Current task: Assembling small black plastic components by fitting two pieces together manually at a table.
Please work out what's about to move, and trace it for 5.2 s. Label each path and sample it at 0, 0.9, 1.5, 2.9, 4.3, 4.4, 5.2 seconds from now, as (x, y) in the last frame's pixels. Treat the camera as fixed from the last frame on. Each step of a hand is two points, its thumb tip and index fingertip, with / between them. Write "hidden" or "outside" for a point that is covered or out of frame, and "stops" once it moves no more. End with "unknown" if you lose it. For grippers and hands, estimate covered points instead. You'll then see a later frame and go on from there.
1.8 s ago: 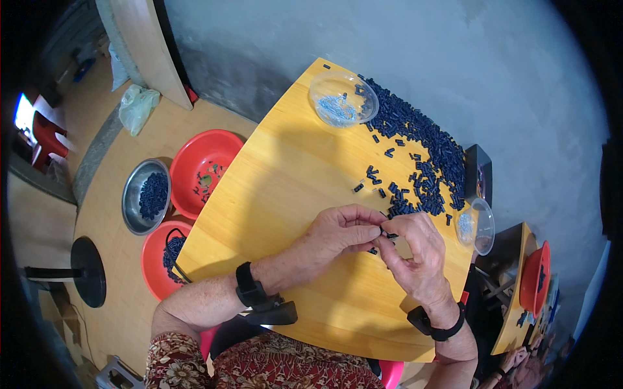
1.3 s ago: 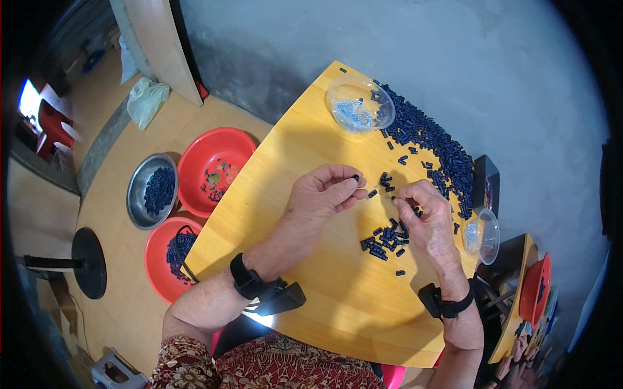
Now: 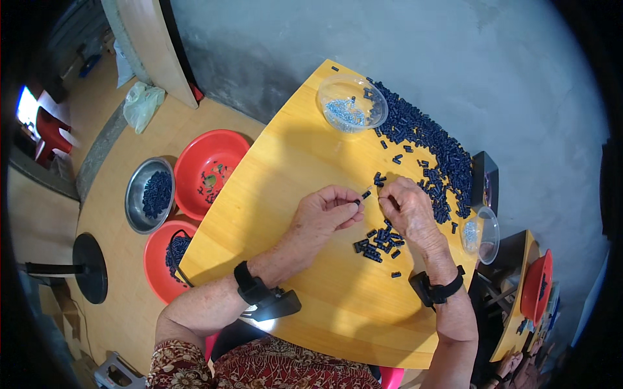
small black plastic tube: (357, 201) (380, 229) (381, 231) (378, 235) hidden hidden (380, 243)
small black plastic insert: hidden (386, 228) hidden hidden hidden hidden (393, 271)
left hand: (356, 205)/(358, 199) (377, 234)/(379, 226) (376, 235)/(379, 228) (372, 235)/(377, 230) (376, 244)/(381, 240) (376, 245)/(380, 240) (377, 249)/(381, 245)
right hand: (384, 200)/(388, 196) (389, 230)/(392, 226) (383, 236)/(389, 231) (377, 244)/(384, 232) (379, 249)/(385, 237) (380, 250)/(386, 238) (395, 279)/(399, 272)

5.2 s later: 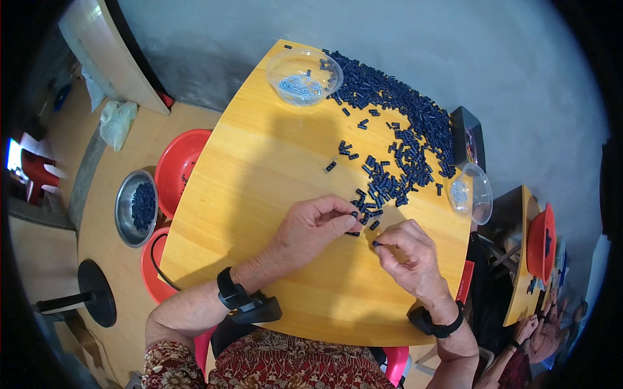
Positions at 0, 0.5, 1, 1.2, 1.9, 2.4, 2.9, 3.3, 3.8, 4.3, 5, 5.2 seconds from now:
small black plastic tube: (354, 215) (346, 196) (332, 178) (318, 166) (310, 157) (310, 160) (309, 159) (314, 164) (321, 169) (332, 171) (338, 164) (358, 191)
small black plastic insert: (376, 243) (375, 225) hidden hidden hidden hidden hidden hidden hidden hidden hidden hidden
left hand: (352, 222)/(357, 217) (343, 204)/(350, 201) (327, 184)/(337, 181) (313, 171)/(322, 168) (305, 162)/(316, 159) (307, 166)/(316, 161) (305, 165)/(314, 161) (311, 170)/(320, 165) (319, 174)/(326, 172) (329, 175)/(334, 175) (338, 172)/(341, 172) (320, 177)/(328, 174)
right hand: (379, 252)/(382, 244) (383, 233)/(387, 225) (384, 232)/(385, 223) (386, 217)/(386, 209) (375, 246)/(393, 189) (351, 273)/(361, 218) (351, 235)/(356, 186) (360, 212)/(358, 196) (367, 209)/(367, 201) (342, 218)/(331, 214) (157, 186)/(159, 173) (183, 179)/(188, 167)

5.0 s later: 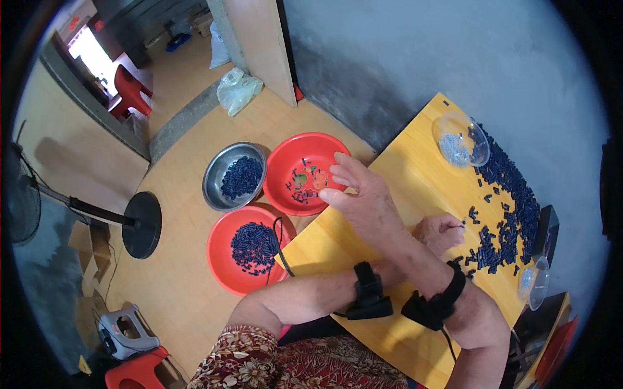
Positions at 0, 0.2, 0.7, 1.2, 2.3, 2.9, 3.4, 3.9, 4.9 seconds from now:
small black plastic tube: (463, 223) (474, 251) (492, 339) outside (469, 369) hidden hidden hidden hidden
black cable: (450, 345) (450, 345) (450, 345) outside (460, 362) outside outside outside outside
left hand: (463, 230)/(462, 230) (451, 229)/(456, 229) (494, 336)/(497, 332) outside (467, 369)/(469, 364) outside outside outside outside
right hand: (333, 179)/(334, 167) (378, 188)/(375, 178) (507, 227)/(504, 225) (571, 216)/(557, 196) (524, 378)/(526, 369) outside outside outside (387, 384)/(386, 386)

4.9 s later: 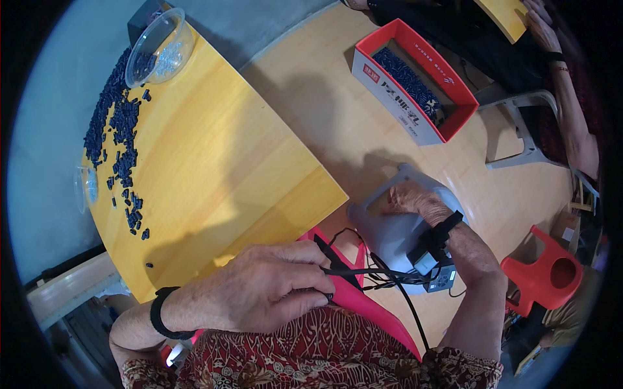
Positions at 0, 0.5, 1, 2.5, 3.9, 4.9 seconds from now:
small black plastic tube: hidden (333, 303) (142, 187) (126, 267) (118, 233) (121, 234)
black cable: (360, 272) (367, 259) (259, 122) (174, 254) stops
left hand: (319, 304)/(331, 293) (325, 313)/(336, 293) (121, 228)/(128, 189) (127, 274)/(129, 264) (120, 239)/(122, 233) (122, 240)/(123, 232)
right hand: (380, 212)/(393, 205) (390, 194)/(401, 187) (403, 96)/(407, 88) (145, 200)/(141, 196) (110, 146)/(108, 142) (134, 164)/(129, 162)

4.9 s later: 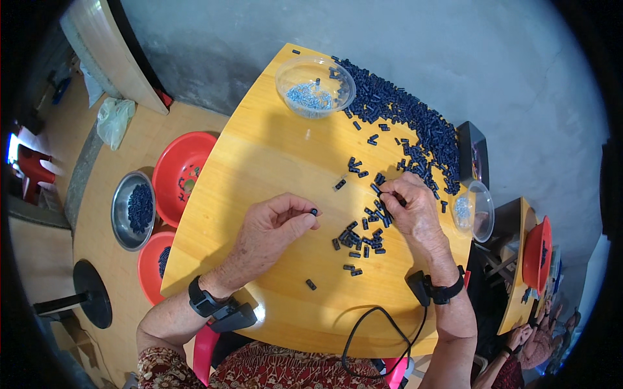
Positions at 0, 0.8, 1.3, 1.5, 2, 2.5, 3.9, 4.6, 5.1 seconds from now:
small black plastic tube: (314, 212) (317, 211) (320, 209) (321, 211) (313, 198) (315, 201) (333, 214) (333, 216) (331, 219)
small black plastic insert: hidden hidden hidden hidden (327, 202) hidden (339, 211) (336, 216) hidden
left hand: (311, 220)/(316, 213) (314, 218)/(318, 212) (317, 218)/(321, 212) (317, 220)/(320, 214) (309, 207)/(316, 200) (315, 212)/(319, 198) (321, 217)/(329, 215) (322, 220)/(329, 218) (325, 221)/(333, 224)
right hand: (387, 198)/(387, 191) (396, 186)/(400, 187) (362, 148)/(366, 146) (369, 165)/(371, 162) (340, 208)/(342, 200) (331, 214)/(326, 207) (351, 214)/(351, 211) (349, 219)/(347, 213) (341, 224)/(337, 214)

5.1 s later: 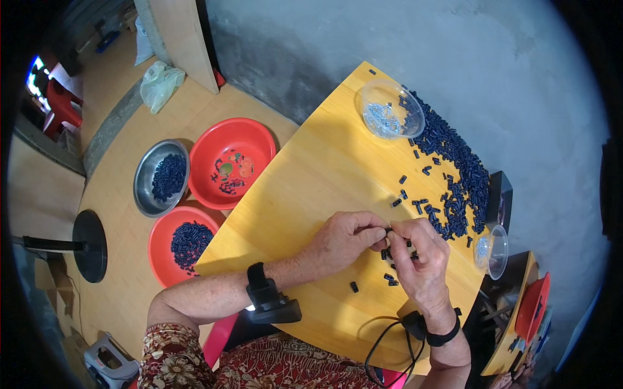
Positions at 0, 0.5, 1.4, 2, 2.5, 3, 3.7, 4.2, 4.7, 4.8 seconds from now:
small black plastic tube: (387, 230) (388, 222) (388, 227) (391, 224) (387, 228) (387, 228) (386, 229) (349, 213) (390, 251) (401, 260)
left hand: (381, 231)/(384, 236) (382, 221)/(387, 229) (384, 233)/(387, 229) (384, 230)/(387, 230) (383, 233)/(385, 236) (380, 234)/(382, 235) (381, 218)/(389, 232) (344, 221)/(349, 207) (380, 260)/(385, 230) (390, 267)/(397, 239)
right hand: (395, 237)/(397, 227) (385, 235)/(396, 211) (396, 230)/(397, 228) (388, 236)/(397, 216) (385, 237)/(393, 223) (382, 238)/(388, 228) (383, 233)/(394, 223) (395, 246)/(400, 233) (386, 269)/(403, 256) (395, 274)/(415, 266)

